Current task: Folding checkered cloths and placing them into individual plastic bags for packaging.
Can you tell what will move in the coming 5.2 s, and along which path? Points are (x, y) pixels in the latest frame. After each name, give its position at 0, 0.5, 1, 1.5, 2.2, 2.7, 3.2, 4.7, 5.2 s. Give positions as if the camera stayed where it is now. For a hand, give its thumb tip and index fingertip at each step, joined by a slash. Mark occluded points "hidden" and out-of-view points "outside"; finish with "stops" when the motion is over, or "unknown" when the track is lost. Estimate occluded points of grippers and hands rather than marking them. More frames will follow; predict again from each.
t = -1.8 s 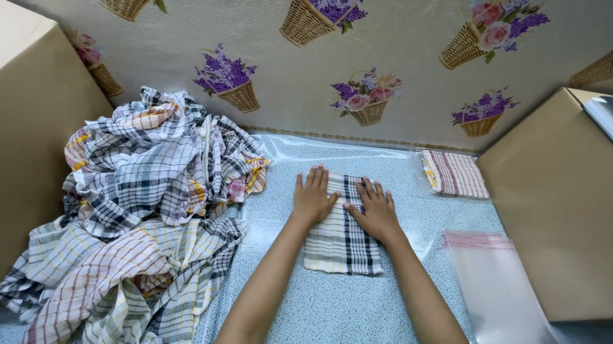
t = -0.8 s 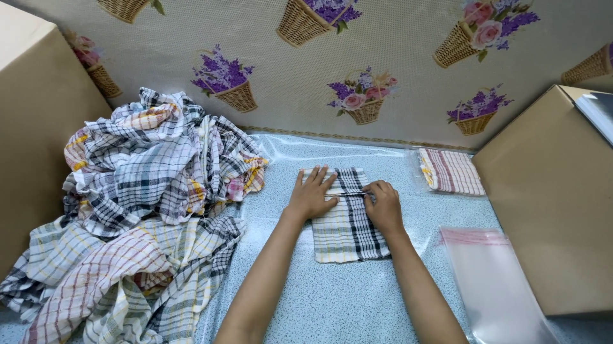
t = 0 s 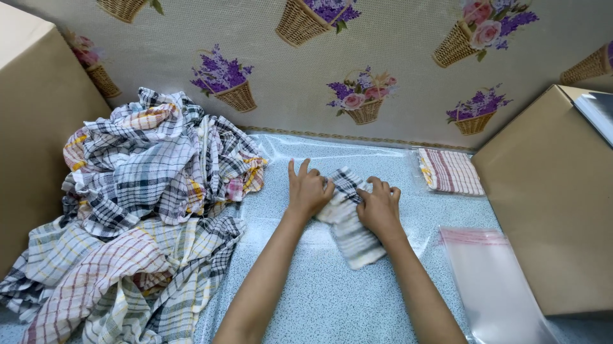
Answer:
white cloth with black checkered band: (349, 216) (366, 202) (350, 186) (348, 188) (346, 199) (350, 198) (337, 204) (339, 199) (340, 198)
left hand: (330, 182)/(324, 185) (344, 190)/(337, 174) (328, 183)/(327, 170) (325, 185)/(326, 170) (351, 196)/(335, 179) (363, 219)/(348, 182) (321, 180)/(325, 181) (316, 180)/(321, 175) (316, 179)/(318, 175)
right hand: (364, 204)/(359, 194) (346, 196)/(349, 185) (326, 215)/(338, 204) (332, 210)/(342, 205) (382, 196)/(388, 190) (385, 184)/(389, 173) (350, 190)/(350, 174) (345, 206)/(329, 191) (348, 202)/(337, 194)

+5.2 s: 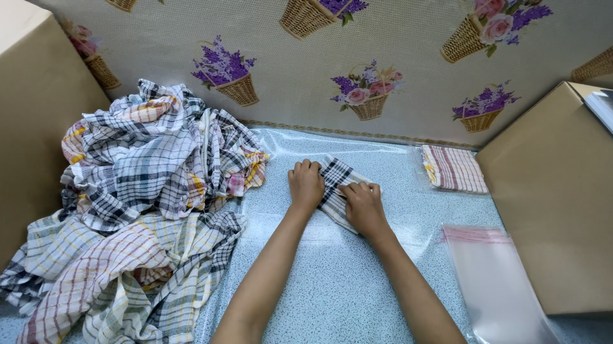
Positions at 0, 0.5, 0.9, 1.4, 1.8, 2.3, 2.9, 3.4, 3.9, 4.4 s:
white cloth with black checkered band: (342, 194) (343, 190) (346, 192) (343, 191) (346, 192) (354, 187) stops
left hand: (317, 175)/(320, 171) (317, 176)/(314, 173) (347, 180)/(351, 171) (334, 179)/(323, 164) (323, 169)/(320, 173) (323, 177)/(333, 177) (332, 190)/(336, 188) (332, 197)/(338, 187) (313, 185)/(318, 191) (315, 189)/(323, 179)
right hand: (350, 199)/(339, 190) (361, 200)/(359, 192) (362, 191)/(357, 177) (355, 191)/(358, 176) (364, 188)/(366, 188) (361, 193)/(355, 196) (338, 200)/(338, 198) (335, 204)/(338, 196) (337, 202)/(338, 204) (331, 206)/(336, 201)

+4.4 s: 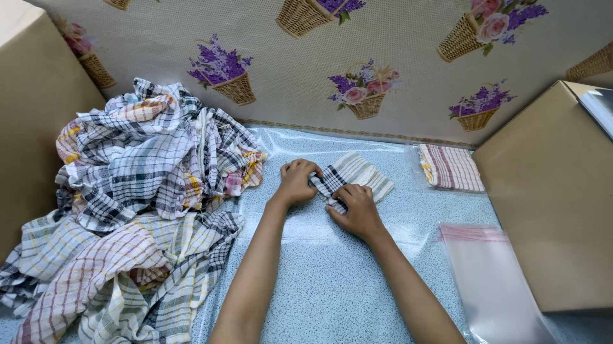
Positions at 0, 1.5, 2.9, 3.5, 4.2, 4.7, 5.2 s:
white cloth with black checkered band: (351, 183) (345, 199) (337, 199) (337, 200) (332, 205) (329, 221) (325, 221)
clear plastic bag: hidden hidden hidden (496, 287) (488, 286) (395, 241) (340, 164)
left hand: (313, 189)/(321, 178) (339, 194)/(333, 170) (325, 185)/(312, 168) (325, 191)/(322, 169) (335, 212)/(341, 196) (347, 199)/(348, 171) (323, 172)/(322, 165)
right hand: (329, 205)/(334, 201) (356, 189)/(360, 176) (375, 195)/(387, 177) (446, 250)/(459, 251) (467, 241)/(473, 245) (381, 199)/(371, 200) (327, 208)/(339, 187)

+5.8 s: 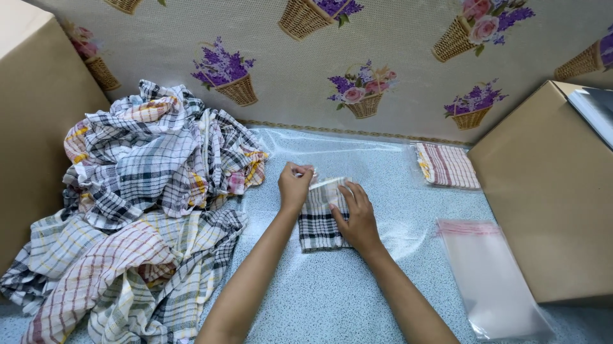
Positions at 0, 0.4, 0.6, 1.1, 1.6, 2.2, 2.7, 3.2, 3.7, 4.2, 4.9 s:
white cloth with black checkered band: (327, 215) (327, 214) (328, 215) (326, 215) (328, 214) (328, 214) (328, 214) (328, 214) (328, 214) (329, 214) (338, 231)
clear plastic bag: (330, 172) (329, 170) (329, 171) (323, 167) (325, 168) (326, 166) (326, 165) (325, 165) (329, 163) (296, 150) (298, 154)
left hand: (313, 172)/(307, 174) (303, 168)/(303, 169) (316, 176)/(313, 174) (281, 159)/(284, 160) (293, 178)/(300, 178) (321, 198)/(319, 184) (323, 201)/(320, 183) (321, 194)/(319, 183) (320, 184)/(320, 182) (297, 176)/(298, 176) (311, 183)/(318, 182)
right hand: (331, 205)/(338, 187) (325, 207)/(342, 188) (314, 221)/(337, 187) (347, 208)/(327, 200) (353, 208)/(344, 196) (351, 207)/(344, 196) (336, 209)/(338, 205) (335, 205)/(341, 194) (336, 206)/(345, 187) (323, 225)/(316, 206) (325, 218)/(326, 200)

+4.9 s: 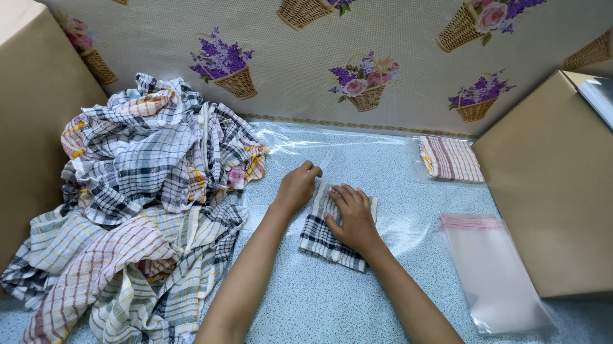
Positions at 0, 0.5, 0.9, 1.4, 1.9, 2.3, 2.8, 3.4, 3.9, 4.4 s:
clear plastic bag: (299, 149) (313, 143) (328, 155) (344, 165) (345, 165) (344, 165) (332, 162) (329, 161) stops
left hand: (312, 178)/(319, 177) (310, 175)/(316, 179) (317, 180)/(324, 180) (325, 184)/(332, 184) (325, 186)/(330, 183) (324, 183)/(329, 181) (326, 187)/(324, 182) (324, 182)/(323, 183) (324, 180)/(323, 179) (325, 177)/(323, 178)
right hand: (326, 213)/(327, 195) (337, 218)/(337, 197) (336, 216)/(334, 197) (328, 215)/(330, 198) (325, 219)/(323, 196) (322, 214)/(337, 196) stops

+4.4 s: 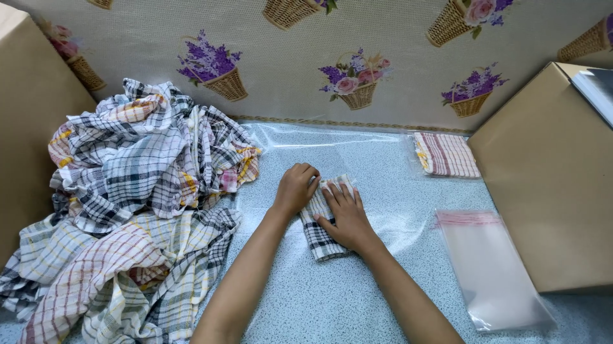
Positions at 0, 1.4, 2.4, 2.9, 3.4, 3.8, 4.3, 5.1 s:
white cloth with black checkered band: (332, 217) (332, 191) (334, 193) (349, 223) stops
left hand: (319, 177)/(318, 178) (322, 173)/(318, 174) (294, 166)/(293, 160) stops
right hand: (312, 215)/(321, 191) (310, 179)/(311, 160) (305, 189)/(312, 167) (317, 213)/(329, 194) (325, 219)/(319, 209) (341, 206)/(334, 196) (331, 206)/(331, 200) (311, 211)/(312, 204)

